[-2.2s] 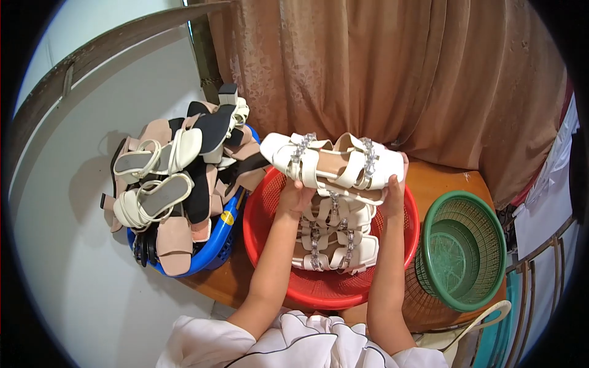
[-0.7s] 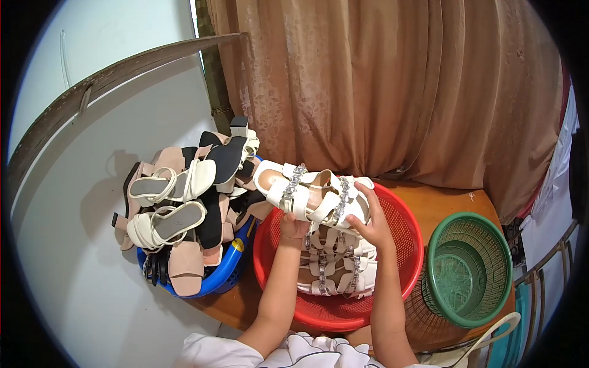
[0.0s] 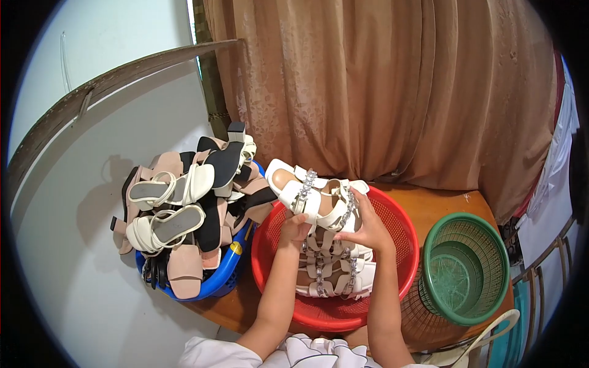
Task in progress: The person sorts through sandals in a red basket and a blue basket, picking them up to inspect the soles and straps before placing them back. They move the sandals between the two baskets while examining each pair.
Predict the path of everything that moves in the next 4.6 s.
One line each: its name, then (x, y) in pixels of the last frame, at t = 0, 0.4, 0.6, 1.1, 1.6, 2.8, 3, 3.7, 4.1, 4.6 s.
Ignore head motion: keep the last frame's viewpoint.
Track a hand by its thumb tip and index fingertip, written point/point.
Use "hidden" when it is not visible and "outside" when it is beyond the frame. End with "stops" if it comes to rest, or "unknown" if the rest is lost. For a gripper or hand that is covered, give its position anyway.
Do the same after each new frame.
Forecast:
pair of white rhinestone sandals: (315, 198) (320, 200) (324, 203) (339, 263) (336, 269) (332, 277) stops
left hand: (303, 216)/(305, 190) (312, 223)/(312, 189) (320, 228)/(316, 190) (298, 253)/(308, 241) (303, 277)/(297, 258) (242, 272)/(232, 260) (188, 262)/(181, 253) (137, 259)/(127, 250) (140, 252)/(133, 244) (140, 240)/(147, 243)
right hand: (334, 243)/(354, 188) (340, 240)/(356, 195) (345, 242)/(359, 198) (368, 287)/(377, 242) (363, 284)/(364, 254) (312, 285)/(301, 257) (264, 271)/(258, 248) (201, 185)/(203, 197) (201, 184)/(201, 197) (225, 178)/(222, 191)

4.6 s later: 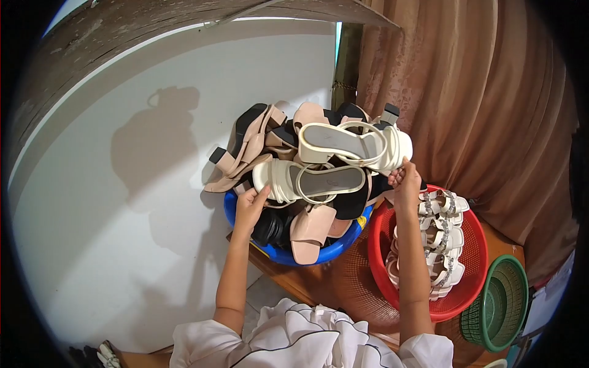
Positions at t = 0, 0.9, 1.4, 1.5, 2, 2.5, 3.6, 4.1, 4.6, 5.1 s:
white ankle-strap heeled sandal: (308, 180) (354, 189) (444, 215) (451, 219) (439, 226) (442, 231) (441, 227) (439, 217) (442, 216) (439, 221)
white ankle-strap heeled sandal: (355, 146) (446, 230) (481, 259) (482, 254) (488, 233) (479, 233) (475, 229) (482, 228) (485, 228) (475, 230)
left hand: (268, 187)/(272, 192) (327, 153)/(319, 167) (473, 179)/(464, 186) (473, 187)/(467, 193) (450, 191)/(454, 194) (446, 242)/(449, 197) (446, 209)/(449, 213) (443, 198)/(448, 201) (439, 199)/(445, 200) (445, 214)/(445, 209)
right hand: (407, 158)/(399, 168) (479, 206)/(471, 204) (506, 234)/(502, 244) (504, 234)/(500, 242) (511, 219)/(503, 216) (496, 223)/(497, 217) (477, 236)/(484, 218) (488, 229)/(483, 224) (489, 231)/(481, 224) (484, 232)/(474, 225)

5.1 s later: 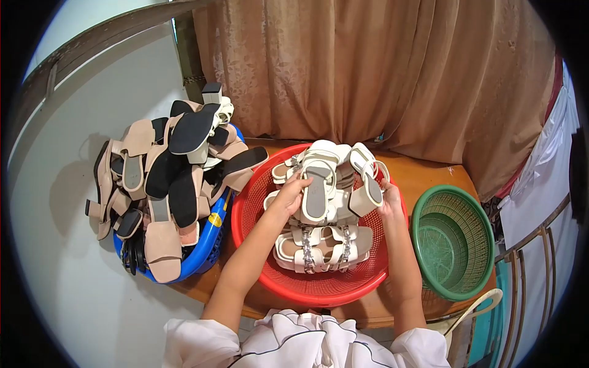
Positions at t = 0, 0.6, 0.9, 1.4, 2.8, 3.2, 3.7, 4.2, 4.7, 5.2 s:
white ankle-strap heeled sandal: (318, 182) (315, 172) (314, 171) (291, 171) (313, 173) (315, 170) (313, 167) (316, 168) (317, 167) (297, 152)
white ankle-strap heeled sandal: (366, 178) (373, 171) (377, 168) (405, 165) (353, 179) (361, 173) (361, 163) (359, 161) (369, 179) (375, 206)
left hand: (311, 176)/(314, 169) (296, 162)/(317, 161) (298, 163)/(317, 164) (301, 172)/(319, 173) (306, 166)/(319, 174) (293, 161)/(318, 165) (281, 162)/(314, 154) (311, 180)/(316, 158) (294, 174)/(316, 161) (283, 174)/(282, 145)
right hand: (383, 176)/(366, 172) (390, 172)/(369, 169) (395, 169)/(376, 167) (405, 178)/(403, 177) (362, 178)/(350, 184) (372, 172)/(359, 174) (390, 179)/(371, 161) (357, 191)/(363, 162) (378, 182)/(380, 169) (366, 201)/(368, 192)

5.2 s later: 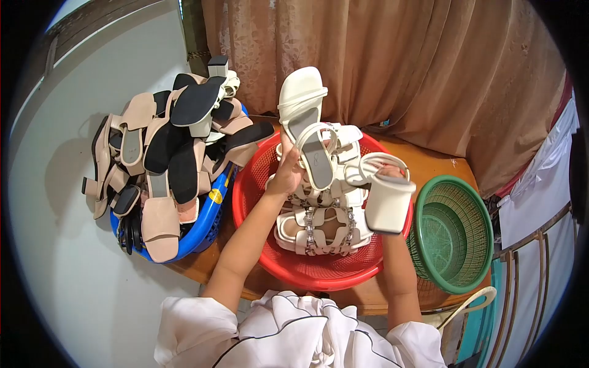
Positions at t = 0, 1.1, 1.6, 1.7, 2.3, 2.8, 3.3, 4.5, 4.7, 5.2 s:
white ankle-strap heeled sandal: (306, 127) (343, 137) (341, 136) (340, 136) (326, 126) (295, 119) (297, 124) (319, 129) (322, 130) (390, 153)
white ankle-strap heeled sandal: (383, 189) (364, 171) (361, 169) (360, 169) (348, 168) (329, 160) (323, 162) (338, 171) (347, 170) (380, 184)
left hand: (292, 149)/(290, 119) (351, 210)/(318, 134) (355, 195)/(335, 145) (353, 191)/(331, 144) (349, 182)/(313, 136) (327, 161)/(298, 127) (320, 160)/(321, 143) (332, 162)/(342, 158) (337, 164)/(343, 156) (343, 193)/(330, 157)
right hand: (374, 183)/(377, 174) (362, 179)/(355, 167) (360, 175)/(353, 175) (358, 174)/(353, 178) (358, 172)/(357, 167) (336, 198)/(346, 161) (341, 185)/(345, 158) (344, 184)/(351, 152) (354, 176)/(360, 147) (386, 185)/(402, 163)

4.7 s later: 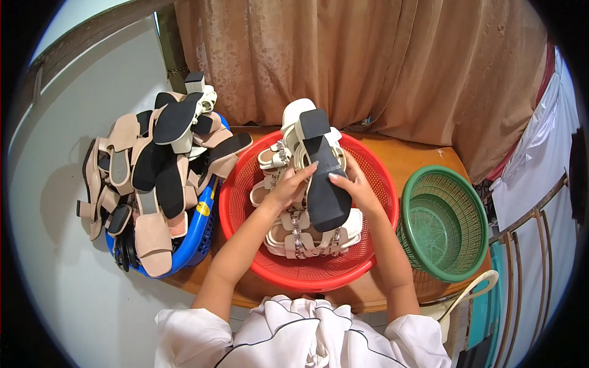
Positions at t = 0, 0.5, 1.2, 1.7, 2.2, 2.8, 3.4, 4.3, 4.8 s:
white ankle-strap heeled sandal: (296, 135) (366, 149) (360, 171) (358, 175) (358, 173) (357, 175) (358, 183) stops
white ankle-strap heeled sandal: (324, 171) (359, 182) (355, 198) (354, 200) stops
left hand: (314, 166)/(320, 158) (325, 195)/(310, 160) (326, 200)/(316, 166) unknown
right hand: (331, 176)/(336, 147) (366, 182)/(380, 158) (357, 194)/(375, 175) (355, 197)/(372, 179) (350, 199)/(370, 181) (348, 199)/(364, 186) (359, 180)/(367, 172) (244, 220)/(238, 208) (179, 149)/(151, 124)

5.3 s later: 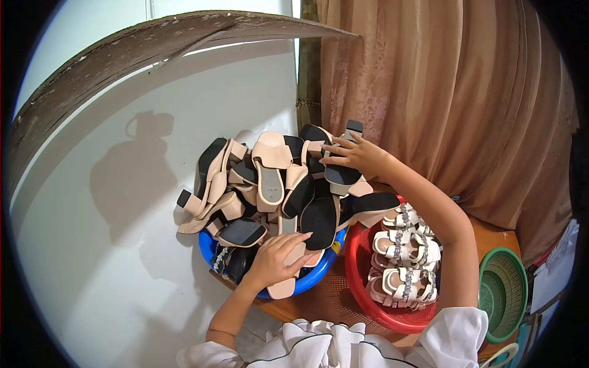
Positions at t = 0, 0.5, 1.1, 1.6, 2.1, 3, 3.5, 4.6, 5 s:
cream slide sandal with bow: (343, 162) (349, 156) (424, 188) (441, 194) (462, 197) (429, 255) (429, 255) (446, 248) (453, 222)
cream slide sandal with bow: hidden hidden (347, 161) (341, 157) (360, 138) (396, 241) (390, 240) (394, 233) (411, 210)
left hand: (307, 256)/(308, 235) (312, 243)/(309, 216) (350, 168)/(333, 141) (359, 174)/(338, 148) (375, 167)/(357, 138) (421, 262)/(398, 245) (397, 241)/(401, 241) (408, 231)/(418, 232) (423, 204)/(433, 213)
right hand: (364, 169)/(323, 160) (367, 162)/(347, 132) (413, 206)/(452, 183) (435, 213)/(468, 181) (464, 213)/(490, 176) (446, 248)/(441, 254) (438, 257)/(436, 254) (464, 243)/(454, 238) (464, 222)/(456, 215)

